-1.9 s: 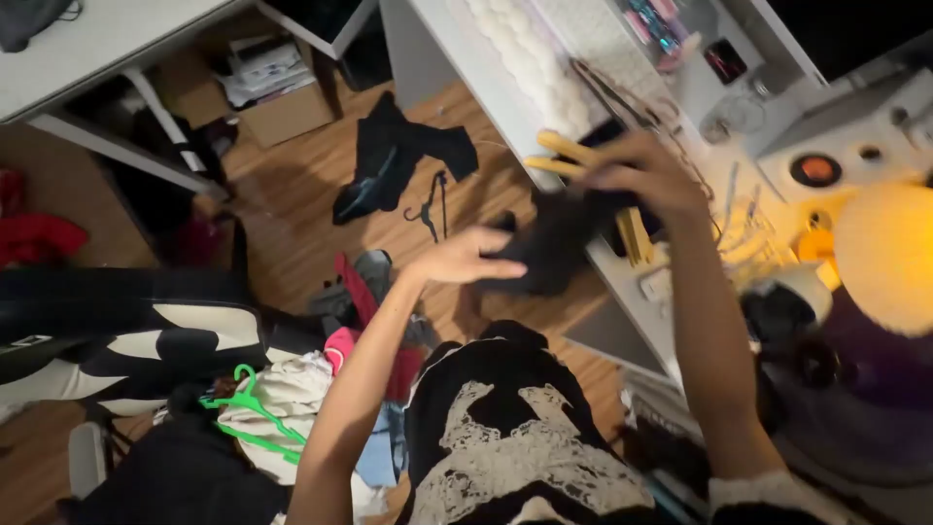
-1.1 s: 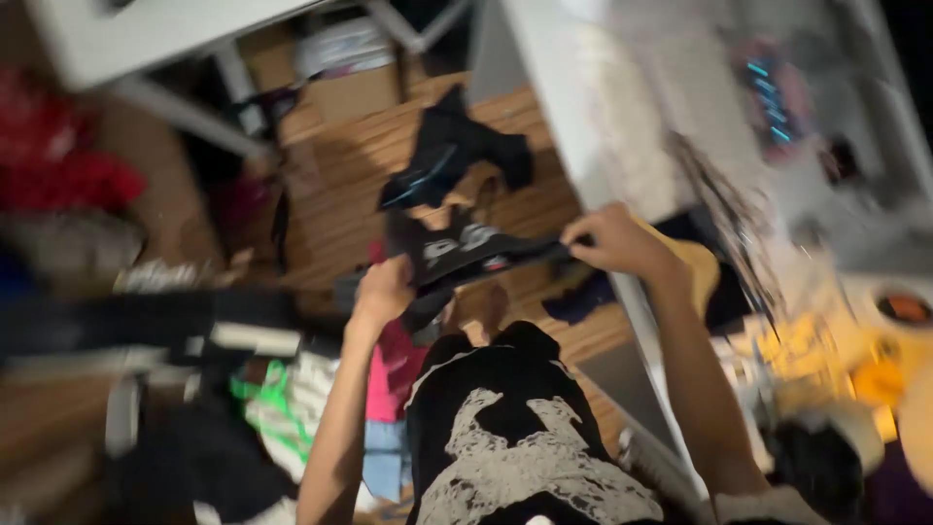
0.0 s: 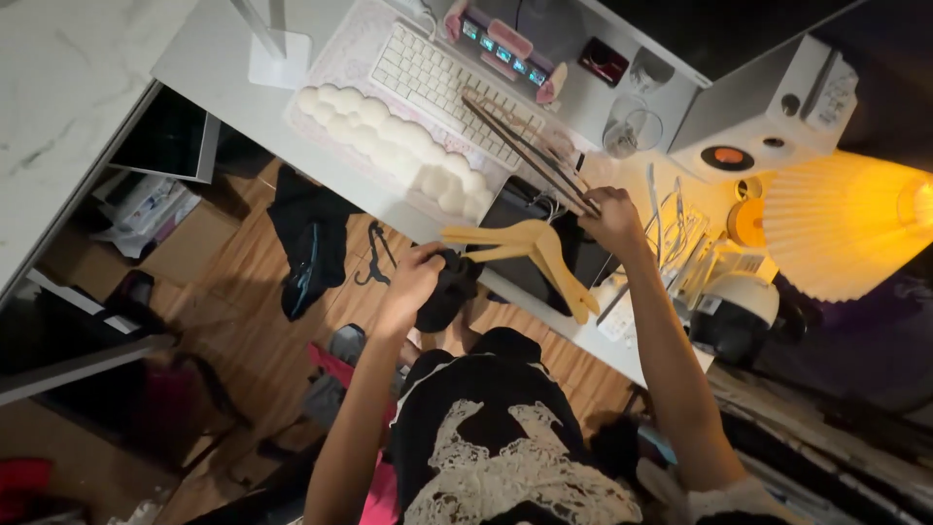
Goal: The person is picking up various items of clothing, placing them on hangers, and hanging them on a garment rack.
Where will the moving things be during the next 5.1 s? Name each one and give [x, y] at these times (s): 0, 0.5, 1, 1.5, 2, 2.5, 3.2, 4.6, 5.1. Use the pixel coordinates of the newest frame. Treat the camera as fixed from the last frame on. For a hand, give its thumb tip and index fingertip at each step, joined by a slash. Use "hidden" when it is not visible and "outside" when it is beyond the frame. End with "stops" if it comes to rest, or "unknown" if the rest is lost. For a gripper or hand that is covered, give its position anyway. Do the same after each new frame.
black T-shirt with red neck label: [449, 289] [464, 270] [449, 282] [437, 265] [413, 259] [300, 345] outside outside outside
grey plastic hanger: [547, 163] [492, 151] [431, 181] [505, 130] [600, 132] [343, 172] [106, 519] [147, 508] outside
thin pink hangers: [542, 153] [485, 141] [435, 186] [432, 185] [478, 161] [455, 226] [355, 508] stops
left hand: [438, 256]/[447, 249] [488, 184]/[488, 178] [432, 205]/[445, 225] [435, 199]/[450, 212] [458, 212]/[448, 206] [273, 325]/[267, 323] outside outside outside
right hand: [581, 223]/[586, 197] [549, 197]/[545, 181] [505, 185]/[508, 168] [536, 143]/[530, 146] [630, 160]/[636, 150] [357, 228]/[352, 224] [198, 504]/[191, 502] [194, 445]/[177, 444] outside

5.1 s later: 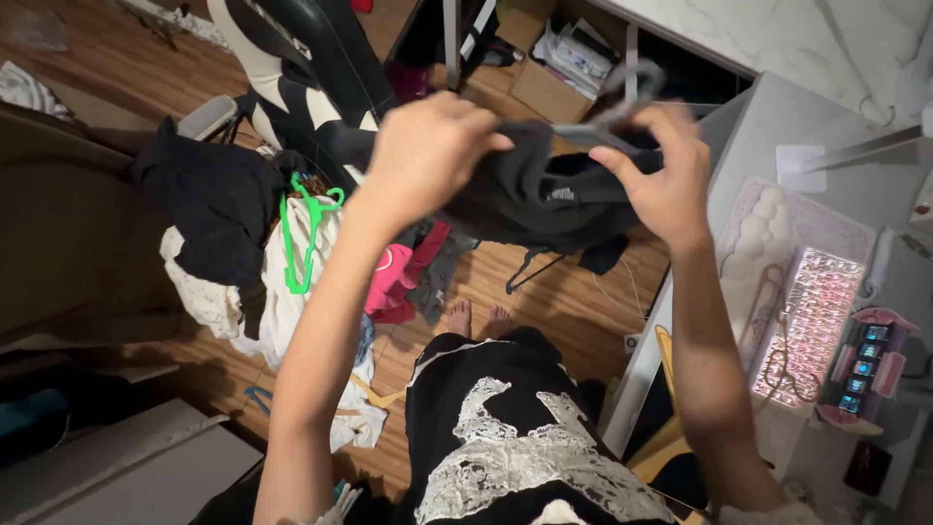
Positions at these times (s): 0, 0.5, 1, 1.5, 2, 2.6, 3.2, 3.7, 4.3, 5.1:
black T-shirt with red neck label: [532, 190] [515, 181] [513, 182] [515, 186] [532, 200] [362, 390] outside outside outside outside
grey plastic hanger: [590, 131] [529, 130] [559, 144] [552, 122] [526, 157] [336, 361] outside outside outside outside
left hand: [503, 143]/[476, 141] [428, 136]/[416, 120] [462, 136]/[451, 125] [454, 122]/[441, 110] [499, 194]/[491, 148] [327, 390]/[328, 388] outside outside outside outside
right hand: [600, 141]/[614, 123] [646, 175]/[646, 163] [629, 153]/[625, 140] [626, 159]/[633, 124] [577, 151]/[569, 140] [359, 335]/[344, 333] outside outside outside outside

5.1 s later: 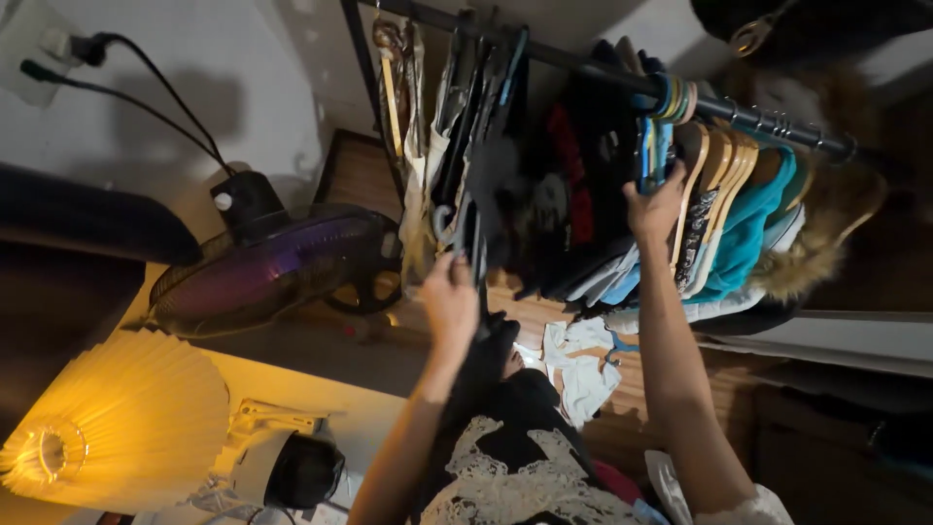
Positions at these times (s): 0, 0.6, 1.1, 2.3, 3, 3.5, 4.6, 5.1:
black T-shirt with red neck label: [481, 343] [523, 165] [507, 180] hidden hidden hidden hidden hidden
grey plastic hanger: [466, 245] [555, 86] [517, 93] hidden hidden hidden hidden hidden
bunch of blue and dark shirts on colorful hangers: [649, 190] [616, 185] [568, 183] [500, 161] [500, 161] hidden hidden hidden
left hand: [460, 257]/[459, 252] [557, 97]/[555, 88] [519, 119]/[517, 123] [546, 246]/[556, 208] [633, 498]/[650, 487] outside outside outside
right hand: [626, 184]/[680, 156] [603, 186]/[659, 159] [556, 172]/[603, 142] [555, 248]/[568, 217] [646, 502]/[660, 486] outside outside outside

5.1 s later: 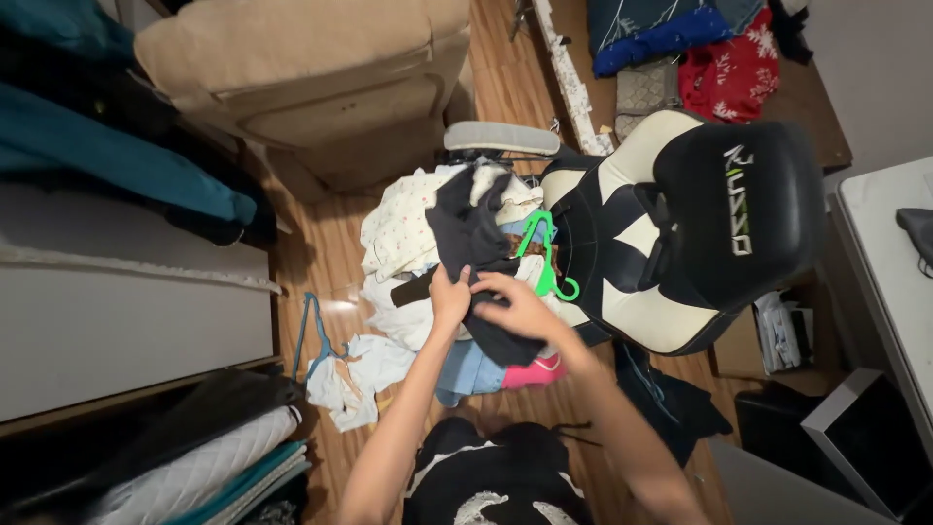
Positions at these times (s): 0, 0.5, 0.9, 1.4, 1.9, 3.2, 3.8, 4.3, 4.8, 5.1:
black T-shirt with white sports print: [481, 262] [478, 260] [478, 266] [478, 265] [475, 278] [541, 308] [540, 273] [586, 280] [560, 263] [505, 288]
black plastic hanger: hidden hidden [505, 157] [495, 179] [538, 273] [670, 323] [743, 293] [774, 296] [621, 294] [582, 294]
light blue denim garment: [522, 233] [522, 233] [522, 233] [498, 156] [527, 193] [643, 386] [576, 499] outside stops
left hand: [470, 264]/[461, 254] [472, 214]/[467, 209] [470, 228]/[470, 207] [473, 224]/[468, 212] [467, 283]/[463, 271] [557, 281]/[547, 253] [524, 287]/[528, 283] [615, 376]/[611, 302] [515, 304]/[487, 250] [470, 312]/[431, 284]
right hand: [482, 308]/[478, 280] [516, 201]/[508, 176] [516, 172]/[515, 147] [506, 226]/[503, 218] [550, 332]/[542, 331] [701, 397]/[703, 391] [659, 341]/[684, 339] [730, 378]/[734, 355] [783, 277]/[809, 254] [608, 322]/[605, 303]

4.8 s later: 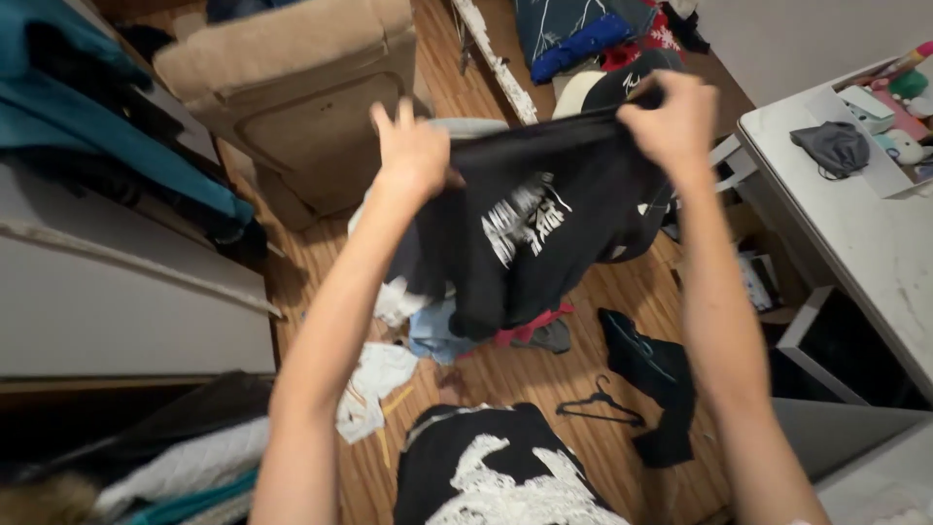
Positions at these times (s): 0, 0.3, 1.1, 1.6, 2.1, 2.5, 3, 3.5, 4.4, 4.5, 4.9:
black T-shirt with white sports print: [518, 219] [474, 257] [447, 246] [441, 258] [441, 257] [421, 261] [401, 263] [415, 252] [477, 249] [454, 257] [384, 293]
black plastic hanger: [534, 162] [518, 193] [512, 164] [463, 190] [508, 134] [515, 98] [549, 107] [415, 174] [496, 207] [460, 203] [394, 229]
left hand: [459, 185]/[431, 147] [430, 213]/[398, 200] [320, 178]/[321, 170] [384, 210]/[379, 197] [394, 181]/[385, 189] [411, 163]/[407, 176] [374, 156]/[364, 158] [322, 133]/[320, 146] [404, 174]/[397, 184] [388, 178]/[385, 180] [287, 240]/[279, 246]
right hand: [628, 108]/[640, 90] [542, 210]/[538, 197] [557, 184]/[543, 168] [533, 222]/[519, 204] [520, 185]/[515, 176] [497, 158]/[492, 143] [494, 175]/[492, 167] [460, 226]/[456, 222] [542, 232]/[532, 224] [511, 234]/[503, 224] [457, 226]/[452, 227]

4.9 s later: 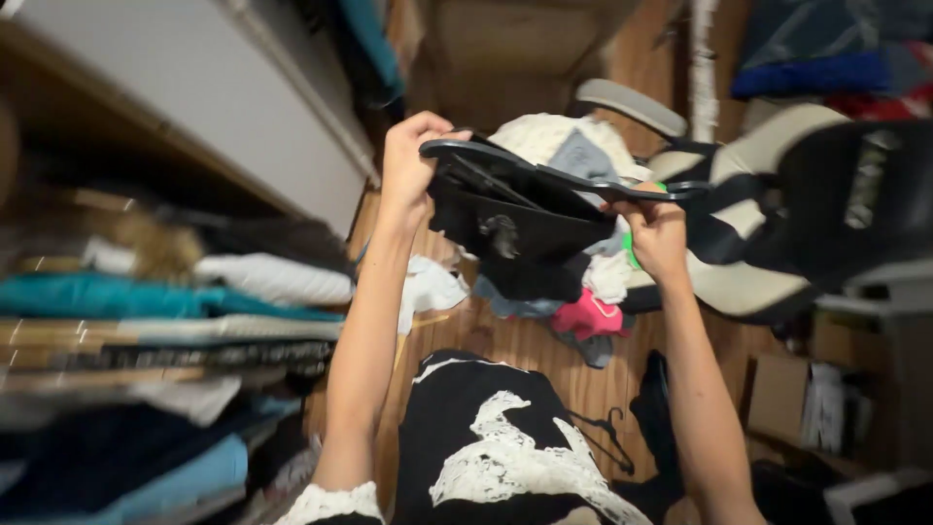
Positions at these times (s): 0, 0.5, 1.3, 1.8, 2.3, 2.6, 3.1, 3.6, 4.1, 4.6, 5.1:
black T-shirt with white sports print: [518, 233] [492, 250] [594, 251] [603, 253] [588, 239] [573, 239] [568, 239] [573, 240] [576, 242] [595, 227] [607, 231]
black plastic hanger: [554, 178] [542, 139] [667, 205] [728, 227] [630, 212] [623, 223] [643, 224] [645, 219] [640, 241] [638, 176] [622, 155]
left hand: [468, 137]/[458, 139] [414, 154]/[412, 160] [626, 156]/[607, 168] [640, 144]/[619, 154] [603, 88]/[587, 105] [541, 128]/[542, 136] [525, 114]/[536, 103] [584, 138]/[562, 87] [561, 136]/[566, 99] [584, 175]/[570, 168] [528, 145]/[528, 137]
right hand: [617, 208]/[611, 206] [584, 176]/[586, 180] [656, 267]/[647, 263] [722, 270]/[719, 274] [683, 257]/[686, 261] [692, 266]/[679, 264] [708, 267]/[699, 262] [697, 269]/[698, 270] [672, 280]/[667, 272] [687, 213]/[714, 178] [786, 200]/[765, 203]

